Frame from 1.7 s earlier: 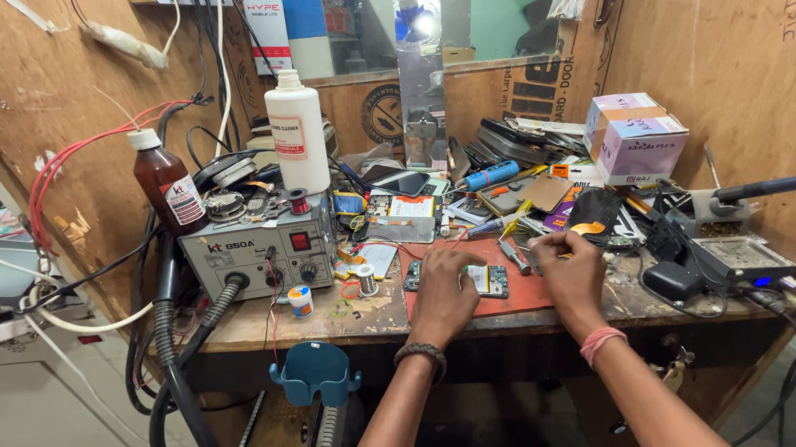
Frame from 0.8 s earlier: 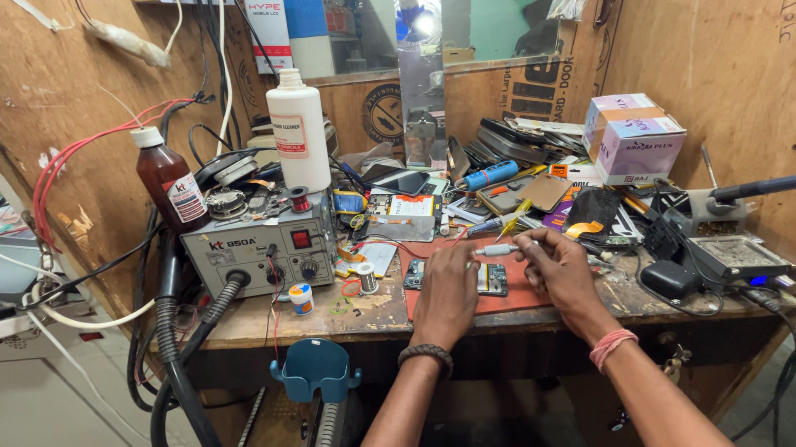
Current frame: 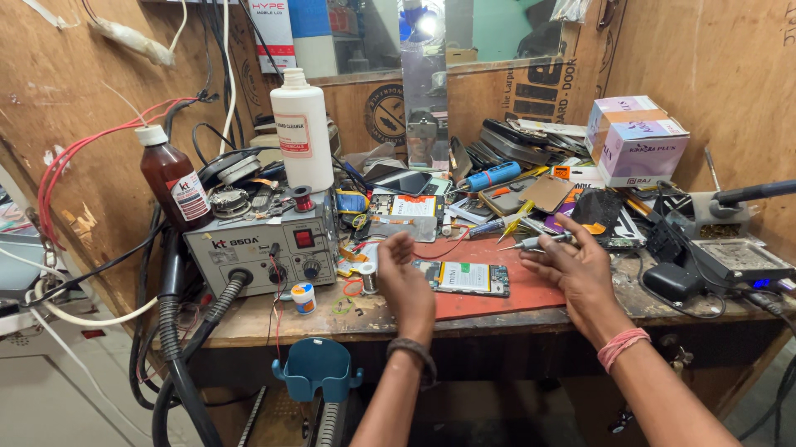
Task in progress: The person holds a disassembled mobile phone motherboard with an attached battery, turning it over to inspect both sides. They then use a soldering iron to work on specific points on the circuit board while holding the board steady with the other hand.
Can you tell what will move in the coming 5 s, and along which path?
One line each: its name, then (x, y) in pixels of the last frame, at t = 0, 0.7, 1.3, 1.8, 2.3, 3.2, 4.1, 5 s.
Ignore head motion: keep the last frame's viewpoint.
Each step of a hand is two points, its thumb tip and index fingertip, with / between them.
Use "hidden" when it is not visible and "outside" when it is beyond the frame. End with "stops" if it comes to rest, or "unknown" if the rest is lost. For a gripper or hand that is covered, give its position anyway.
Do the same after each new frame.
silver precision screwdriver: (537, 242) (492, 237) (485, 239) (530, 231) (541, 241) (530, 249) stops
left hand: (409, 266)/(410, 234) (415, 261)/(421, 240) (422, 264)/(426, 243) (473, 280)/(488, 274) (475, 280)/(492, 280) (474, 280)/(492, 281) (475, 281)/(493, 279) (477, 285)/(497, 274)
right hand: (543, 241)/(554, 217) (493, 238)/(500, 226) (489, 238)/(495, 228) (535, 231)/(544, 213) (539, 238)/(549, 212) (529, 248)/(535, 223) stops

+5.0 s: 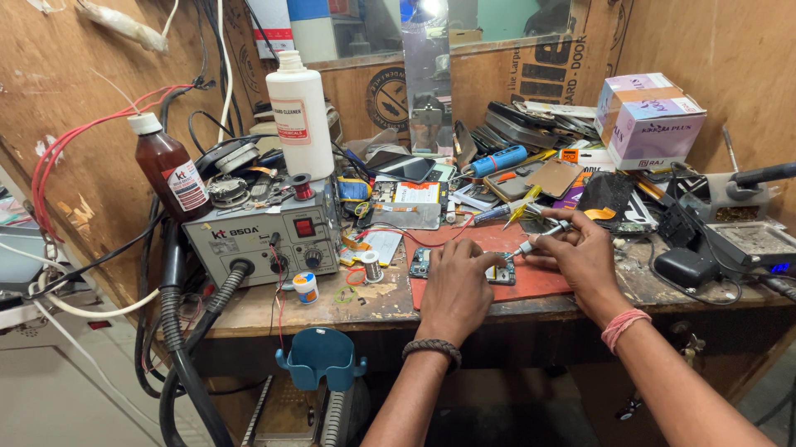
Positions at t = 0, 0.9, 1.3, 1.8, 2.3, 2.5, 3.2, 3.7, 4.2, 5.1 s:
silver precision screwdriver: (537, 240) (546, 232) (552, 227) (553, 226) (538, 229) (536, 229) (536, 230) (531, 227) (531, 227) (523, 228)
right hand: (536, 238)/(542, 213) (547, 229)/(563, 206) (548, 229)/(572, 199) (544, 228)/(570, 191) (532, 235)/(550, 195) (529, 238)/(547, 196) (527, 239)/(545, 196) (521, 242)/(537, 191) (520, 243)/(533, 189) (518, 242)/(529, 187)

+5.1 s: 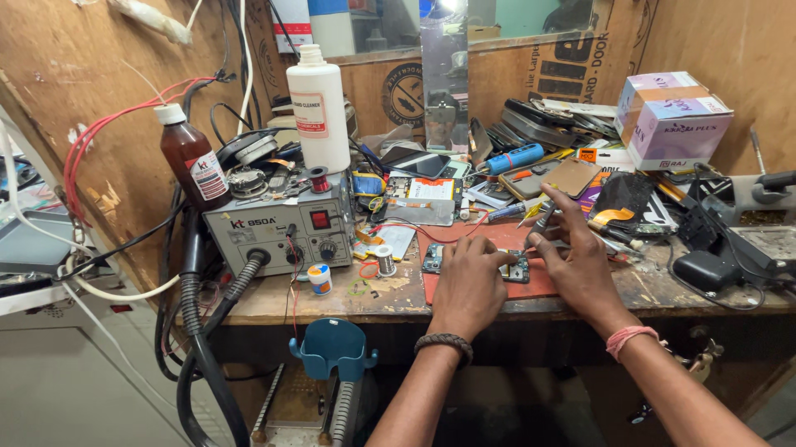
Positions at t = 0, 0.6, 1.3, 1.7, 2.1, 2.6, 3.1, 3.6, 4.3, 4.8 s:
silver precision screwdriver: (539, 226) (537, 224) (545, 226) (556, 224) (546, 228) (544, 228) (534, 224) stops
right hand: (533, 239)/(547, 185) (533, 232)/(543, 185) (542, 221)/(562, 181) (555, 220)/(578, 186) (541, 227)/(560, 187) (539, 228)/(556, 189) (528, 238)/(537, 187) stops

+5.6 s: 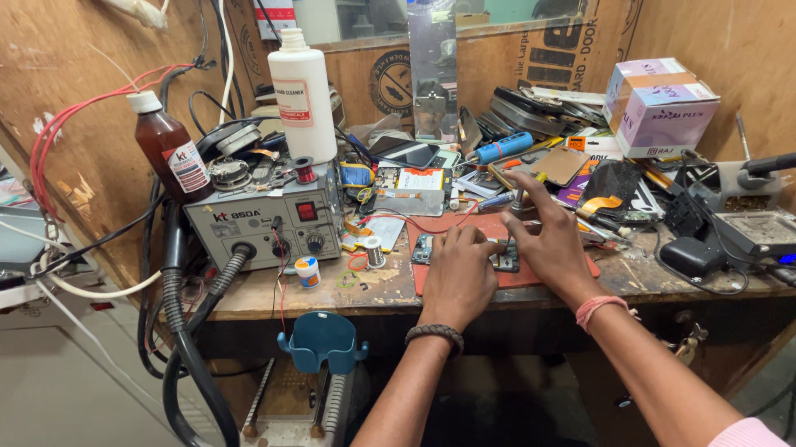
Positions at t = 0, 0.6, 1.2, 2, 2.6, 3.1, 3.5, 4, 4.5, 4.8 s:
right hand: (504, 217)/(511, 171) (512, 218)/(523, 174) (519, 210)/(520, 166) (512, 220)/(525, 176) (516, 219)/(520, 167) (514, 220)/(524, 179) (512, 222)/(524, 181) (513, 221)/(521, 175) stops

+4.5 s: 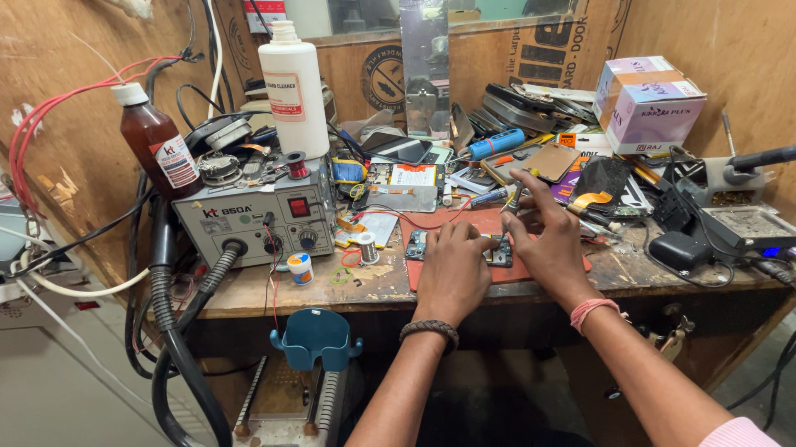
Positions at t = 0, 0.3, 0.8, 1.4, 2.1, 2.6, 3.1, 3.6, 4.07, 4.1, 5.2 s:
silver precision screwdriver: (511, 207) (511, 209) (511, 207) (508, 208) (504, 210) (508, 209) (506, 210) (507, 208) (506, 209) (506, 209) (533, 212)
left hand: (480, 255)/(497, 244) (479, 254)/(497, 244) (480, 254)/(498, 244) (481, 255)/(497, 244) (479, 254)/(497, 242) (480, 253)/(496, 243) (480, 253)/(497, 243) (479, 253)/(497, 243) (479, 253)/(496, 243) (479, 253)/(497, 243) (421, 224)/(437, 202)
right hand: (505, 217)/(515, 170) (507, 211)/(516, 167) (504, 216)/(513, 170) (507, 218)/(509, 172) (506, 221)/(505, 172) (506, 220)/(510, 170) (504, 219)/(512, 169) (503, 221)/(508, 171) (502, 220)/(512, 171) (502, 219)/(512, 170) (537, 203)/(556, 200)

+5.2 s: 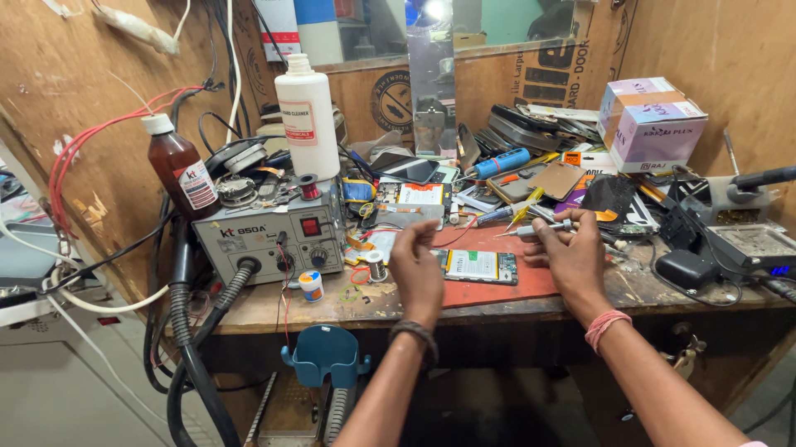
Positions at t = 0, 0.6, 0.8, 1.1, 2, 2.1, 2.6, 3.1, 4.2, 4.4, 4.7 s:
left hand: (424, 242)/(439, 222) (425, 251)/(422, 235) (428, 241)/(431, 231) (403, 230)/(422, 216) (385, 223)/(409, 209) (386, 223)/(408, 209) (415, 217)/(441, 227) (434, 255)/(448, 227) (428, 250)/(444, 230) (457, 268)/(467, 238) (476, 280)/(477, 237)

